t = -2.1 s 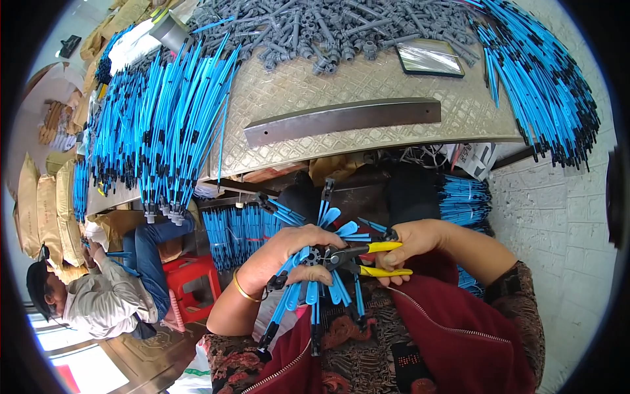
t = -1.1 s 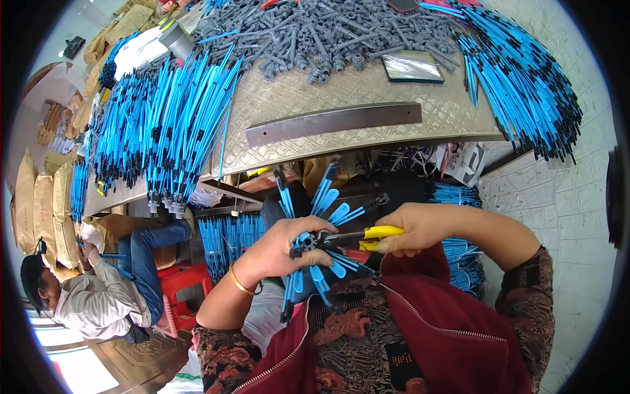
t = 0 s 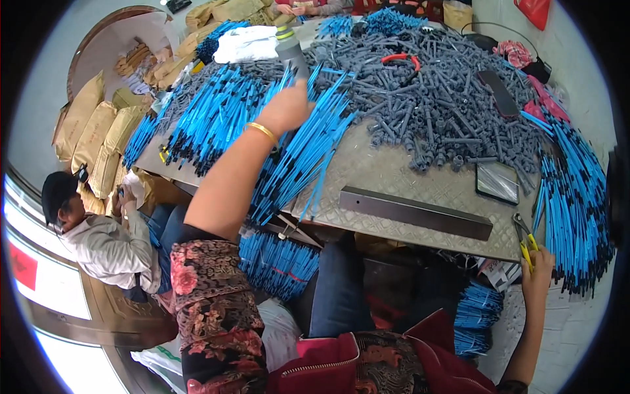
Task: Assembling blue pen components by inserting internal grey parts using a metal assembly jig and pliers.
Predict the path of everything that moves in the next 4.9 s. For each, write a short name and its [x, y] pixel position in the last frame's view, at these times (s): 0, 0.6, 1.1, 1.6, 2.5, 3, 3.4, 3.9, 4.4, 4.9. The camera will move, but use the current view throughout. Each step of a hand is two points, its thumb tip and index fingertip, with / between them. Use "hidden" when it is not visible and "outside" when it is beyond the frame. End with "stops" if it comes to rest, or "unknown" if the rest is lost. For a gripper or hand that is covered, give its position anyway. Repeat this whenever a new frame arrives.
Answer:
white plastic tying strap: hidden hidden hidden hidden hidden hidden [556, 347] [415, 217] [490, 270] [331, 126]
left hand: [317, 101]/[304, 86] [330, 108]/[328, 73] [342, 100]/[347, 68] unknown
right hand: [529, 262]/[536, 256] [382, 272]/[380, 246] [422, 309]/[430, 288] unknown

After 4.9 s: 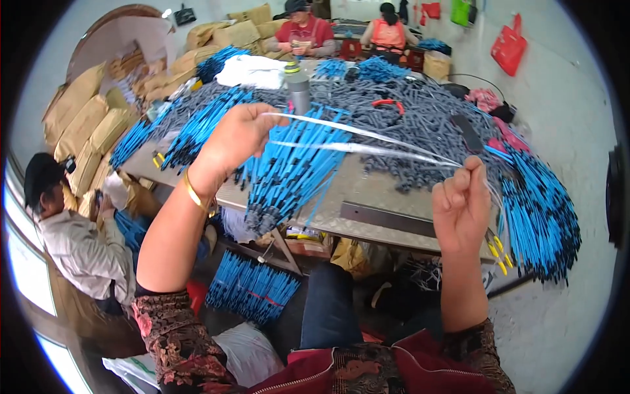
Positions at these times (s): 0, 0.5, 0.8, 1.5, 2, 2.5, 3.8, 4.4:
large bundle of blue rib assemblies: [292, 169] [292, 169] [296, 174] [296, 222] [286, 243] [272, 253] [318, 125] [411, 342]
white plastic tying strap: [369, 141] [296, 162] [300, 166] [303, 225] [306, 278] [300, 296] hidden [349, 316]
left hand: [277, 119]/[282, 131] [251, 167]/[248, 170] [265, 177]/[263, 183] [269, 230]/[280, 226] [284, 244]/[303, 237] [272, 254]/[295, 245] [285, 126]/[299, 126] [369, 297]/[366, 298]
right hand: [485, 167]/[468, 154] [348, 171]/[347, 183] [329, 172]/[325, 182] [336, 209]/[332, 219] [334, 243]/[325, 251] [320, 250]/[314, 254] [345, 120]/[331, 125] [374, 283]/[372, 287]

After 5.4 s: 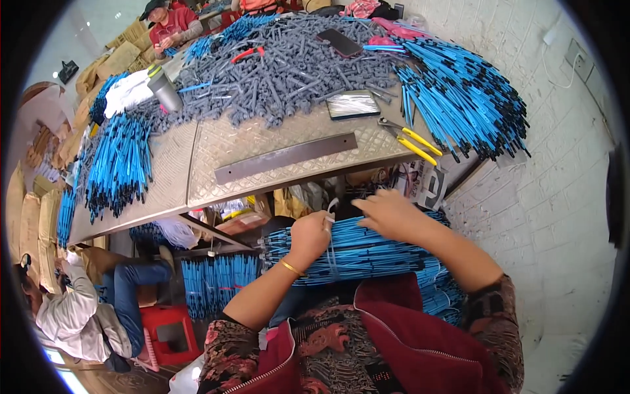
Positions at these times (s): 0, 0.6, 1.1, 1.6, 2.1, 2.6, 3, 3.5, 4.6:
large bundle of blue rib assemblies: [352, 251] [340, 261] [336, 267] [335, 268] [341, 271] [345, 268] [366, 262] [356, 261] [364, 281]
white plastic tying strap: [331, 241] [327, 251] [321, 256] [328, 267] [324, 279] [327, 272] [322, 267] [315, 275] hidden
left hand: [331, 220]/[329, 222] [329, 231]/[326, 231] [319, 238]/[313, 229] [317, 299]/[316, 297] [319, 271]/[320, 275] [322, 270]/[316, 279] [320, 255]/[313, 258] [322, 285]/[348, 242] [326, 299]/[342, 256]
right hand: [366, 221]/[362, 208] [323, 223]/[321, 222] [323, 244]/[326, 251] [327, 261]/[328, 262] [331, 274]/[327, 270] [328, 267]/[320, 264] [326, 267]/[322, 267] [334, 278]/[335, 280] [326, 279]/[324, 287]

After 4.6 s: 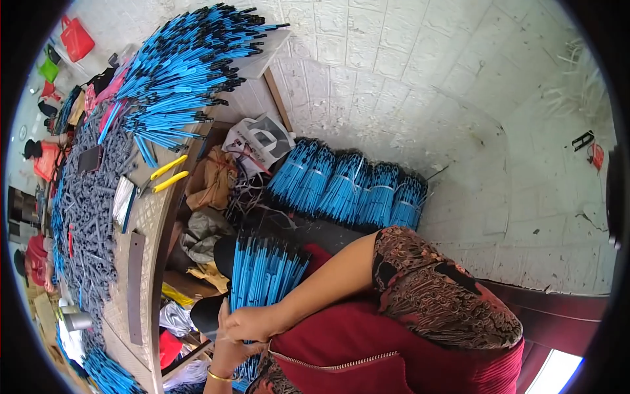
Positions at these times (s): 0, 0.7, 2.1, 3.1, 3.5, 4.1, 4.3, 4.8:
large bundle of blue rib assemblies: [261, 300] [243, 290] [261, 287] [243, 291] [250, 294] [258, 294] [260, 280] [261, 279]
white plastic tying strap: hidden hidden [223, 332] [199, 319] [202, 326] [216, 320] [218, 320] [224, 319]
left hand: [258, 338]/[229, 301] [227, 329]/[214, 318] [220, 331]/[232, 331] [175, 319]/[193, 334] [173, 313]/[185, 331] [178, 314]/[188, 331] [227, 332]/[228, 333] [254, 323]/[245, 322]
right hand: [223, 341]/[232, 344] [191, 329]/[199, 334] [236, 334]/[237, 324] [192, 309]/[205, 317] [203, 319]/[221, 322] [234, 316]/[247, 317] [243, 319]/[251, 317] [235, 296]/[247, 305]

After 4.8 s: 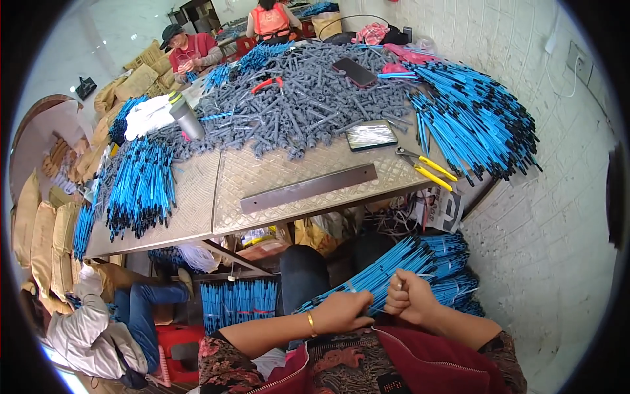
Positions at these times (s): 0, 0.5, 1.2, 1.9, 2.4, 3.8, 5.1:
large bundle of blue rib assemblies: [369, 288] [365, 288] [353, 281] [357, 281] [363, 278] [460, 301] hidden
white plastic tying strap: [354, 289] [364, 304] [341, 283] [348, 282] [353, 279] hidden hidden
left hand: [370, 313]/[362, 305] [355, 289]/[347, 288] [336, 272]/[341, 269] [333, 286]/[339, 280] [325, 299]/[349, 261] [350, 286]/[359, 270] [327, 284]/[329, 271]
right hand: [389, 287]/[391, 300] [379, 307]/[372, 312] [346, 274]/[340, 267] [355, 264]/[353, 261] [392, 289]/[389, 263] [433, 317]/[434, 319] [445, 128]/[449, 129]

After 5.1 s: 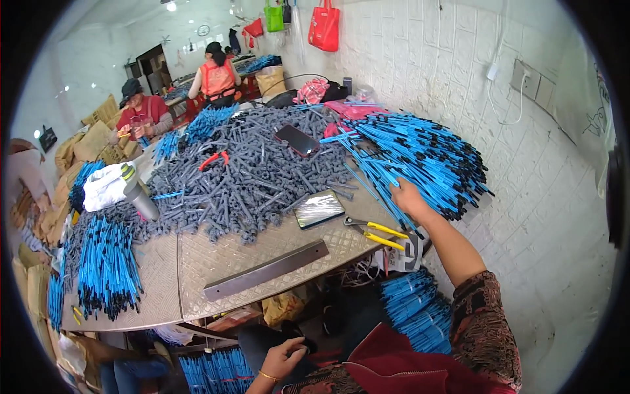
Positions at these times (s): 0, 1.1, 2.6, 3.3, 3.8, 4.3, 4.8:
bunch of blue ribs with black tips: [386, 195] [272, 286] [281, 288] [251, 329] [229, 289] [253, 324] [252, 316]
few blue ribs with black tips: hidden hidden hidden [400, 203] [307, 271] [269, 325] [259, 321]
few blue ribs with black tips: hidden hidden hidden hidden hidden [390, 195] [365, 177]
left hand: [302, 351]/[301, 339] [227, 284]/[225, 268] [228, 285]/[221, 268] [235, 327]/[243, 313] [230, 285]/[226, 269] [231, 316]/[227, 306] [247, 300]/[249, 283]
right hand: [392, 184]/[396, 183] [346, 298]/[344, 296] [366, 290]/[369, 292] [407, 203]/[414, 198] [363, 283]/[360, 289] [396, 220]/[405, 216] [390, 209]/[394, 216]

